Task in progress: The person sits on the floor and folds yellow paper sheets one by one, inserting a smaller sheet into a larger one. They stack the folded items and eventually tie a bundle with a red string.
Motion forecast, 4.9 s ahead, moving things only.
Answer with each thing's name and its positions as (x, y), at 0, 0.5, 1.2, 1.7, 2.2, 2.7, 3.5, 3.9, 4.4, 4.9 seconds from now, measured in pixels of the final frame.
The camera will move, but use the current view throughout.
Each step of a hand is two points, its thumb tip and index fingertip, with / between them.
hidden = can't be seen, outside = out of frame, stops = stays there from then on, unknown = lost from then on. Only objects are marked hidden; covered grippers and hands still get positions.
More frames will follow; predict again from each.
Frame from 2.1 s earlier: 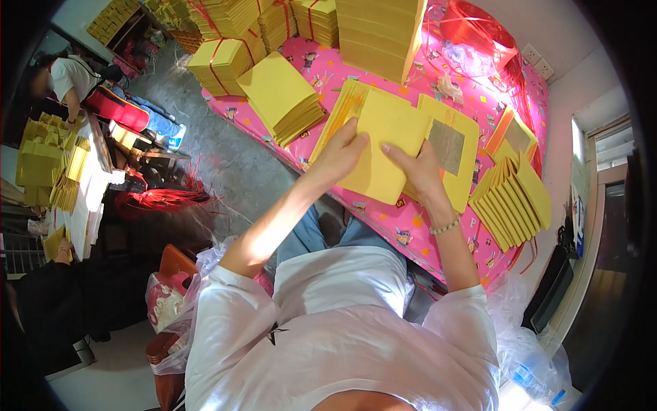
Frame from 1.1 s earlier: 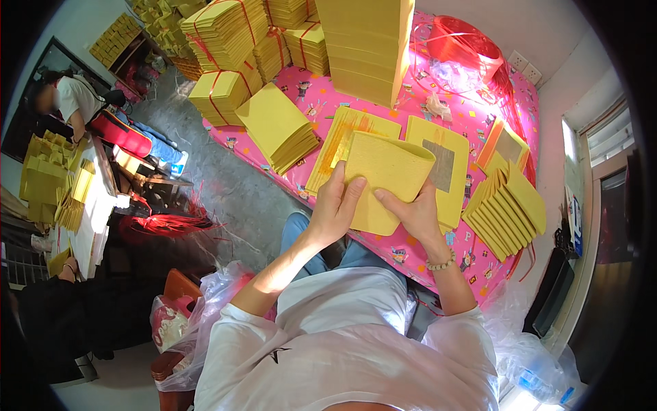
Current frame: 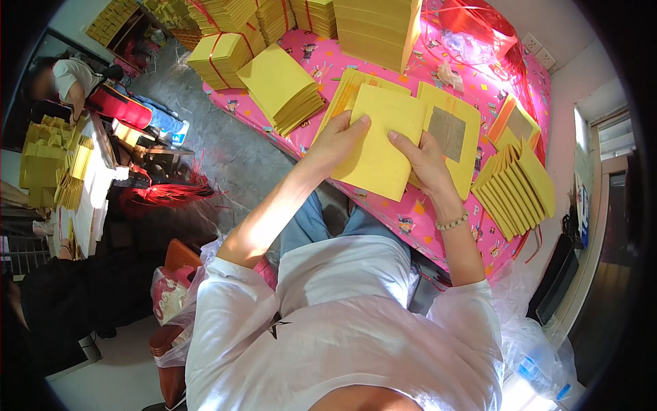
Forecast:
yellow paper sheet with gold foil: (380, 141) (381, 141) (381, 142) (378, 137) (380, 152) (372, 165) (345, 162) (331, 162) (312, 141) (272, 80)
left hand: (368, 117)/(376, 120) (371, 117)/(378, 121) (370, 117)/(376, 124) (366, 117)/(371, 116) (356, 139)/(357, 129) (348, 149)/(353, 138) (321, 145)/(330, 133) (308, 148)/(315, 134) (281, 136)/(279, 119) (245, 81)/(259, 78)

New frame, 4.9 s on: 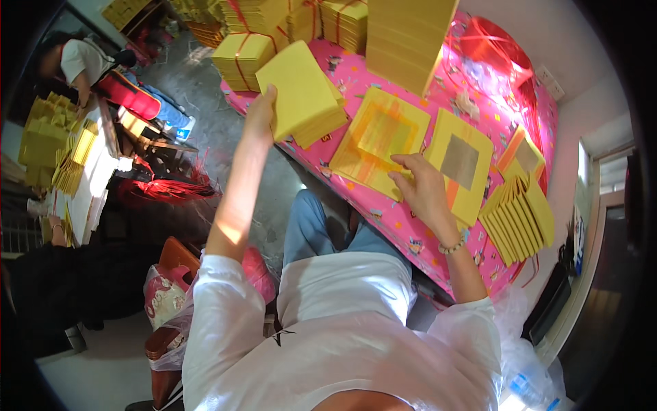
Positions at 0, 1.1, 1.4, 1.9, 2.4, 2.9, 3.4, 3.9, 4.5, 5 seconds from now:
yellow paper sheet with gold foil: (383, 140) (392, 142) (391, 141) (391, 141) (392, 140) (400, 132) (385, 140) (402, 146) (401, 159) (399, 163)
left hand: (271, 85)/(283, 84) (306, 107)/(289, 96) (350, 175)/(347, 154) (346, 172)/(347, 158) (353, 179)/(348, 158) (360, 149)/(367, 138) (357, 155)/(363, 142) (376, 155)/(374, 133) (381, 153)/(379, 128) (380, 157)/(380, 133)
right hand: (394, 175)/(397, 159) (397, 186)/(401, 188) (396, 184)/(401, 186) (396, 184)/(399, 184) (396, 182)/(400, 184) (401, 166)/(427, 132) (374, 177)/(396, 126) (389, 164)/(397, 139) (398, 157)/(400, 141) (394, 163)/(401, 143)

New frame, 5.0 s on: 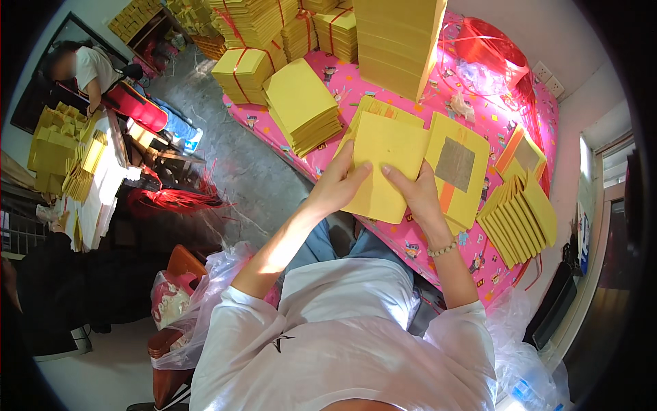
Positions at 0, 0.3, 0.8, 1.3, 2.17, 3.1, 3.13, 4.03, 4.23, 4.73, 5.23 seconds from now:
yellow paper sheet with gold foil: (385, 166) (386, 170) (387, 179) (396, 192) (382, 161) (388, 177) (388, 177) (374, 185) (366, 183) (360, 176) (349, 166)
left hand: (371, 162)/(371, 140) (369, 166)/(369, 145) (365, 179)/(362, 164) (372, 188)/(368, 173) (370, 145)/(378, 140) (366, 171)/(364, 158) (366, 171)/(364, 157) (359, 169)/(363, 151) (352, 169)/(358, 153) (341, 164)/(345, 148) (329, 158)/(331, 142)
right hand: (385, 168)/(393, 148) (384, 174)/(394, 151) (384, 189)/(394, 161) (393, 199)/(401, 169) (390, 153)/(384, 149) (398, 182)/(394, 165) (398, 181)/(394, 165) (396, 177)/(389, 180) (391, 179)/(382, 185) (380, 187)/(372, 193) (372, 198)/(366, 201)

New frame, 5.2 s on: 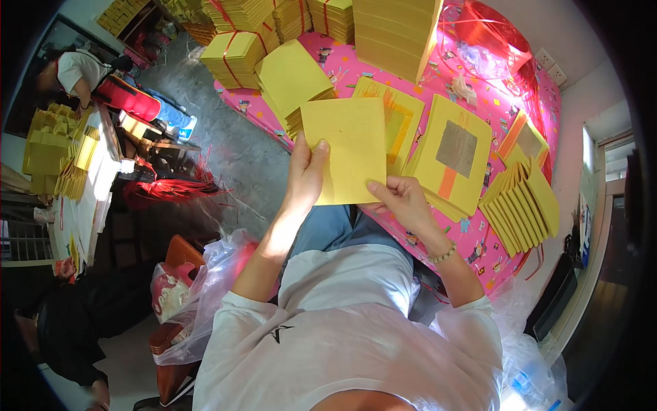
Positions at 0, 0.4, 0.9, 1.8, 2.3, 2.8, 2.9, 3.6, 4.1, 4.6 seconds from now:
yellow paper sheet with gold foil: (346, 150) (346, 166) (309, 113) (291, 76) stops
yellow paper sheet with gold foil: (397, 121) (397, 121) (397, 121) (397, 121) (377, 127) (381, 126) (381, 126) (391, 107) (383, 117) (386, 126)
left hand: (324, 142)/(326, 125) (324, 156)/(325, 135) (283, 109)/(288, 97) (281, 76)/(276, 83) (306, 114)/(295, 102) (344, 165)/(342, 150) (344, 165)/(342, 150) (345, 134)/(353, 125) (347, 145)/(352, 136) (363, 141)/(359, 124)
right hand: (371, 184)/(363, 187) (377, 145)/(374, 160) (361, 135)/(363, 134) (383, 186)/(390, 166) (390, 175)/(394, 175) (389, 169)/(394, 171) (390, 169)/(394, 171) (395, 147)/(421, 113) (372, 163)/(394, 109) (375, 160)/(381, 131)

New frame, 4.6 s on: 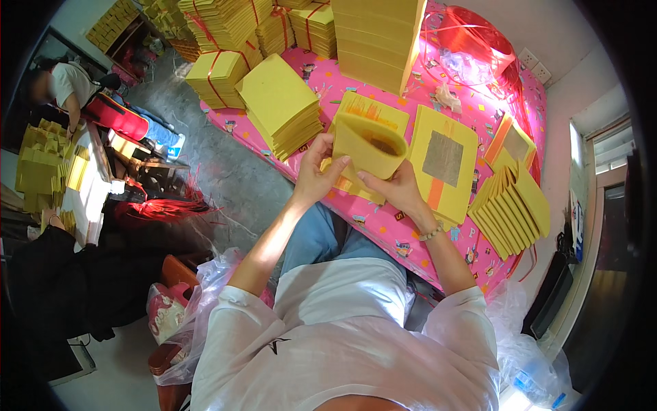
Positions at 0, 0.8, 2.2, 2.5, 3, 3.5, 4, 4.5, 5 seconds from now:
yellow paper sheet with gold foil: (368, 148) (370, 158) (374, 164) (374, 162) (369, 168) (365, 174) (356, 184) (347, 181) (321, 171)
left hand: (349, 158)/(345, 141) (354, 138)/(364, 129) (357, 143)/(362, 131) (358, 141)/(365, 131) (347, 150)/(351, 134) (341, 157)/(346, 141) (335, 165)/(340, 146) (323, 163)/(329, 149) (295, 158)/(297, 142)
right hand: (361, 176)/(367, 147) (378, 157)/(375, 146) (381, 157)/(377, 147) (382, 152)/(376, 146) (384, 159)/(375, 157) (391, 147)/(382, 150) (382, 175)/(376, 185) (368, 182)/(363, 190) (349, 186)/(347, 194)

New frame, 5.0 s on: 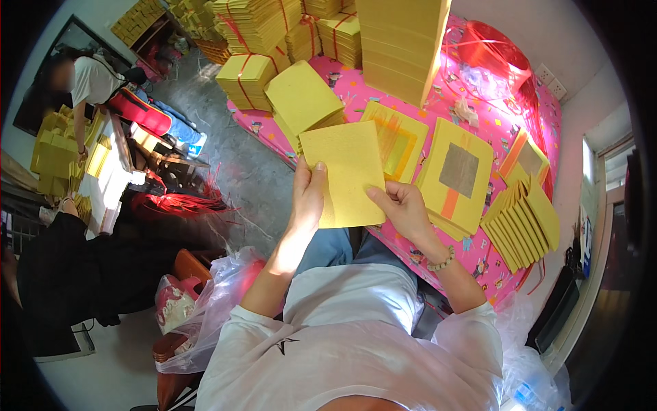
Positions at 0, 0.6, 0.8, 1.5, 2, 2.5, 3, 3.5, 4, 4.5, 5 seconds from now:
yellow paper sheet with gold foil: (345, 175) (304, 90) (302, 96) stops
yellow paper sheet with gold foil: (395, 142) (395, 142) (395, 142) (395, 142) (386, 150) (389, 140) (370, 151) (363, 136) (377, 145) (406, 176) (369, 170)
left hand: (320, 161)/(323, 146) (286, 88)/(288, 88) (285, 91)/(286, 94) (271, 104)/(267, 106) (366, 200)/(367, 171) (359, 172)/(365, 156) (336, 170)/(345, 160) (332, 166)/(323, 146) (330, 182)/(329, 172) (370, 218)/(366, 181) (352, 185)/(335, 156)
right hand: (370, 191)/(368, 199) (337, 100)/(343, 100) (330, 103)/(339, 99) (393, 207)/(389, 174) (398, 204)/(389, 181) (395, 175)/(408, 143) (425, 121)/(424, 116) (425, 116)/(413, 113) (421, 126)/(408, 131) (419, 181)/(410, 165) (414, 183)/(396, 166)

